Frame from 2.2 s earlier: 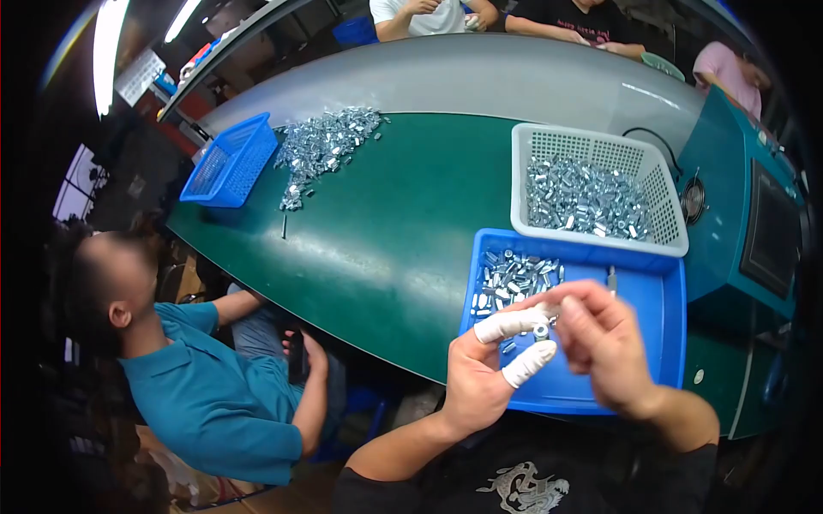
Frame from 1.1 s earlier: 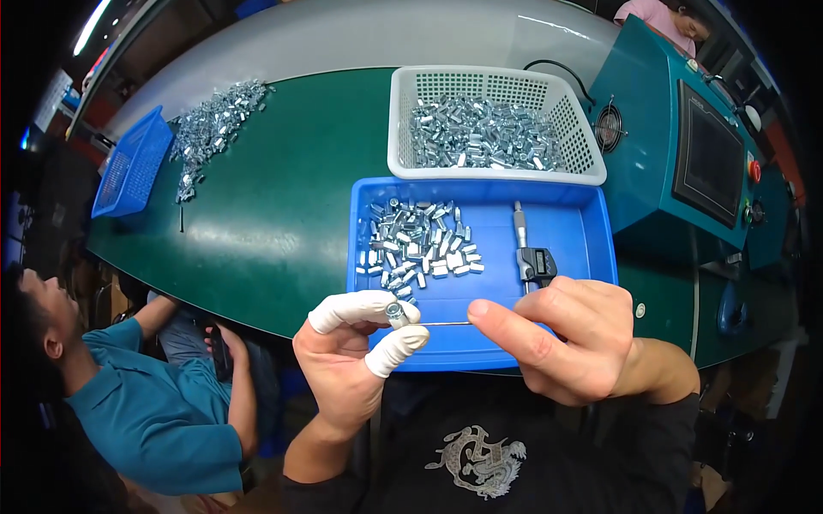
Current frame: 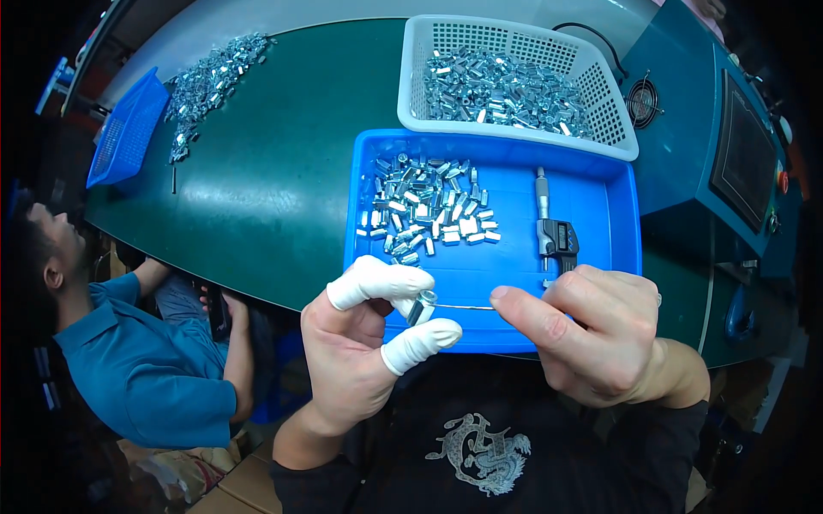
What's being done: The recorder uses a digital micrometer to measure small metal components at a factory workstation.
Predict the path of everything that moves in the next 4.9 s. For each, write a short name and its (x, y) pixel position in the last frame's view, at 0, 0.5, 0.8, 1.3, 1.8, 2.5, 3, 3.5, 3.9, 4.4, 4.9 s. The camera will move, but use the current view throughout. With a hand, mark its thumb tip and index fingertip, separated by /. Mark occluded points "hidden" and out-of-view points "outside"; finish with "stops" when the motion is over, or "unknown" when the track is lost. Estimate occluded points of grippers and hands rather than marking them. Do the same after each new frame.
small silver hex metal part: (422, 306) (417, 291) (412, 296) (416, 296) (416, 295) (429, 305) (439, 308) (437, 299) (456, 304) (483, 315) (450, 318)
thin metal needle tool: (468, 307) (471, 293) (458, 297) (460, 299) (461, 299) (469, 312) (475, 313) (468, 309) (488, 297) (510, 281) (469, 287)
left hand: (457, 340)/(425, 279) (450, 316)/(410, 263) (444, 321)/(413, 274) (445, 319)/(420, 272) (446, 320)/(423, 271) (454, 340)/(438, 288) (467, 339)/(443, 295) (466, 318)/(432, 289) (480, 315)/(451, 288) (488, 329)/(471, 304) (416, 317)/(444, 323)
right hand: (550, 317)/(508, 295) (543, 315)/(522, 284) (528, 319)/(506, 289) (528, 323)/(506, 291) (530, 311)/(507, 287) (536, 316)/(509, 298) (538, 323)/(514, 299) (521, 327)/(499, 300) (506, 319)/(511, 286) (482, 331)/(487, 312) (450, 338)/(449, 308)

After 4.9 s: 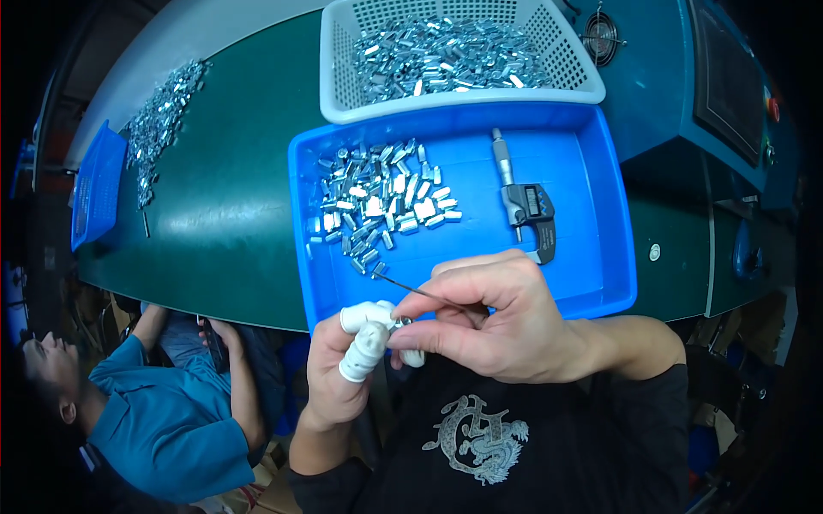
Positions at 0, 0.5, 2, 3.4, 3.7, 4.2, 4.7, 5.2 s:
small silver hex metal part: (401, 325) (343, 306) (335, 307) (340, 306) (341, 307) (344, 311) (347, 311) (312, 309)
thin metal needle tool: (414, 290) (381, 312) (372, 300) (382, 304) (379, 300) (379, 299) (381, 304) (415, 312)
left hand: (365, 331)/(402, 328) (314, 318)/(356, 308) (327, 323)/(345, 304) (339, 325)/(342, 303) (325, 325)/(354, 307) (321, 327)/(353, 307) (316, 326)/(353, 310) (284, 318)/(329, 312)
right hand: (401, 349)/(396, 316) (420, 319)/(411, 309) (409, 305)/(403, 294) (417, 306)/(413, 299) (418, 304)/(413, 297) (413, 302)/(411, 295) (418, 306)/(416, 299) (459, 314)/(457, 302)

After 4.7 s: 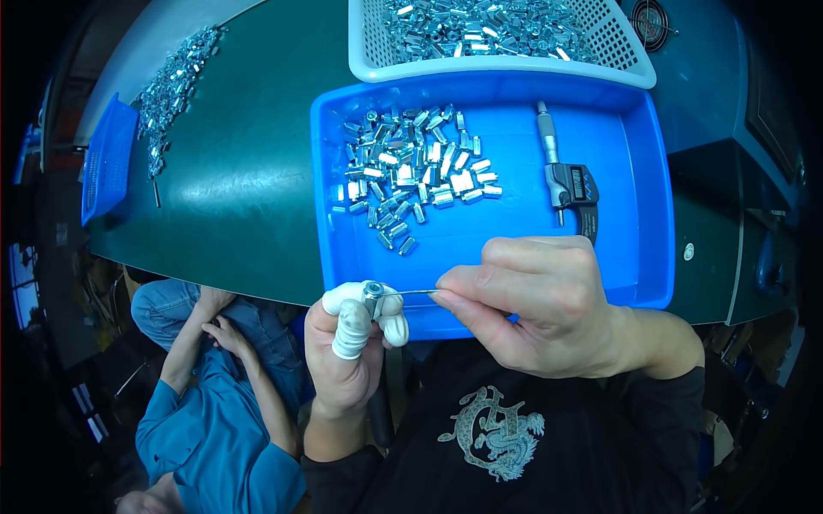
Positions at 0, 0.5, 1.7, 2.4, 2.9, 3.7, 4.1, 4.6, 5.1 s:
small silver hex metal part: (373, 297) (333, 293) hidden hidden hidden hidden hidden hidden hidden
thin metal needle tool: (414, 292) (453, 304) hidden hidden hidden hidden hidden hidden hidden
left hand: (337, 314)/(379, 295) (300, 303)/(352, 297) (331, 251)/(319, 250) (335, 254)/(326, 252) (272, 260)/(263, 250) (498, 268)/(486, 238) (505, 264)/(495, 241) (503, 286)/(515, 265) (513, 285)/(514, 264)
right hand: (455, 295)/(455, 288) (501, 308)/(502, 295) unknown

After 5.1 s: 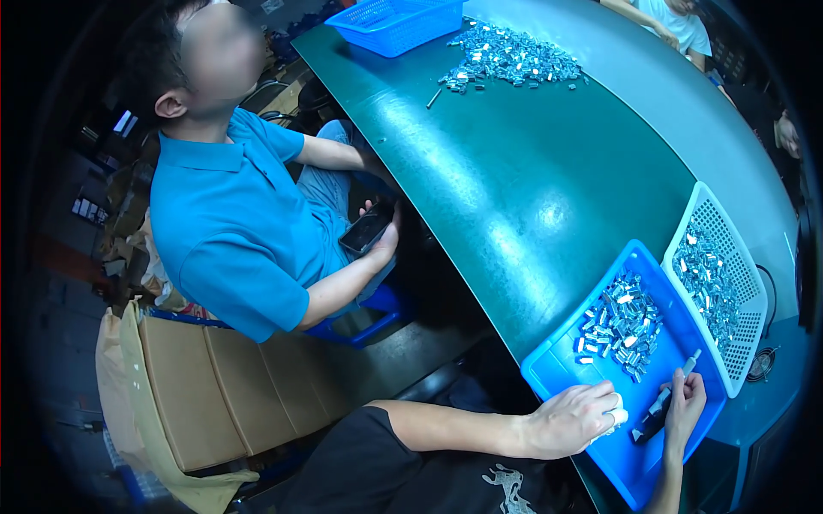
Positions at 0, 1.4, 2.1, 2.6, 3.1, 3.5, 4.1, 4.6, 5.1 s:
small silver hex metal part: hidden (668, 438) (676, 401) (688, 415) (688, 420) (681, 420) (683, 417) (680, 423) (679, 424)
digital micrometer: (660, 405) (725, 407) (746, 401) (745, 419) (740, 417) (738, 415) (743, 413) (739, 417) (737, 418)
left hand: (609, 427)/(621, 417) (662, 444)/(675, 426) (668, 408)/(684, 388) (686, 414)/(693, 399) (684, 419)/(694, 404) (677, 420)/(687, 405) (679, 417)/(688, 402) (674, 426)/(687, 408) (673, 427)/(685, 409)
right hand: (681, 371)/(679, 385) (733, 387)/(725, 359) (764, 392)/(753, 348) (762, 401)/(750, 357) (756, 389)/(742, 367) (754, 389)/(738, 372) (759, 389)/(744, 357) (755, 387)/(737, 371) (753, 387)/(734, 377)

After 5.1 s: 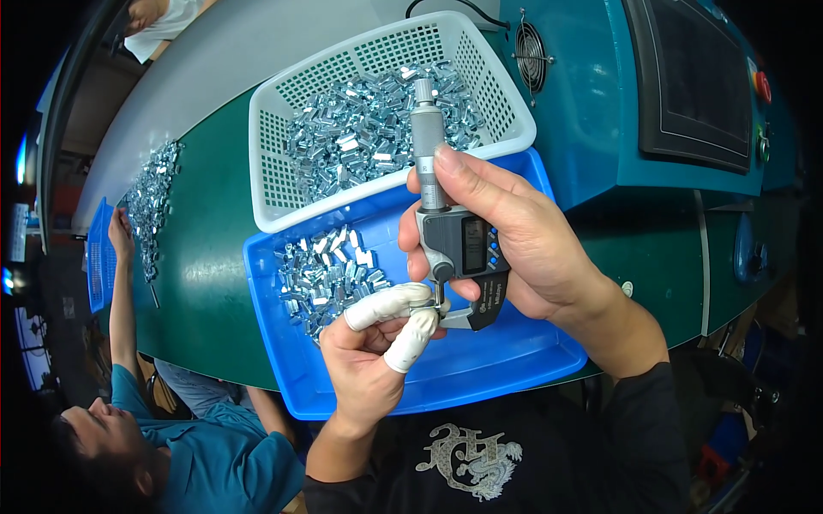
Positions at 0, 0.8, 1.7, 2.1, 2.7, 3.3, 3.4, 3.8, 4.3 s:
digital micrometer: (454, 242) (492, 237) (484, 234) (473, 235) (472, 247) (477, 223) (484, 223) (493, 222) (491, 215)
left hand: (428, 323)/(420, 289) (445, 294)/(437, 274) (366, 370)/(369, 355) (362, 367)/(357, 363) (357, 371)/(373, 355) (330, 457)/(325, 456) (336, 462)/(330, 463) (316, 453)/(317, 449) (338, 357)/(330, 343)
right hand: (453, 141)/(408, 186) (487, 149)/(440, 170) (489, 164)/(430, 170) (474, 168)/(419, 174) (478, 176)/(414, 178) (468, 155)/(417, 181) (475, 160)/(417, 179) (501, 156)/(437, 152) (511, 149)/(432, 110)

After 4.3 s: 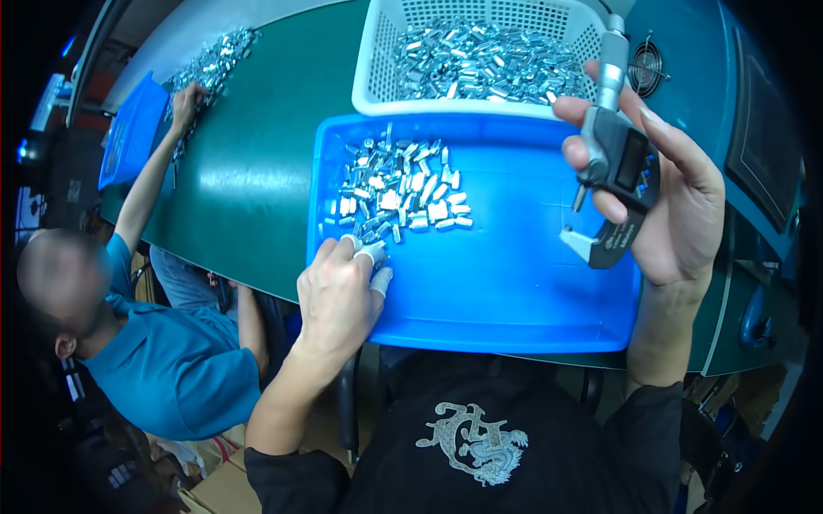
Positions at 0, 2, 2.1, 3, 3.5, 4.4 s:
digital micrometer: (616, 157) (600, 164) (600, 165) (589, 177) (596, 169) (605, 171)
left hand: (379, 272)/(376, 254) (517, 226)/(521, 190) (517, 226)/(520, 190) (421, 86)/(410, 56) (419, 219)/(416, 202) (546, 217)/(548, 190)
right hand: (654, 111)/(589, 63) (638, 95)/(580, 97) (639, 96)/(580, 98) (623, 105)/(568, 110) (629, 97)/(568, 97) (629, 104)/(576, 101)

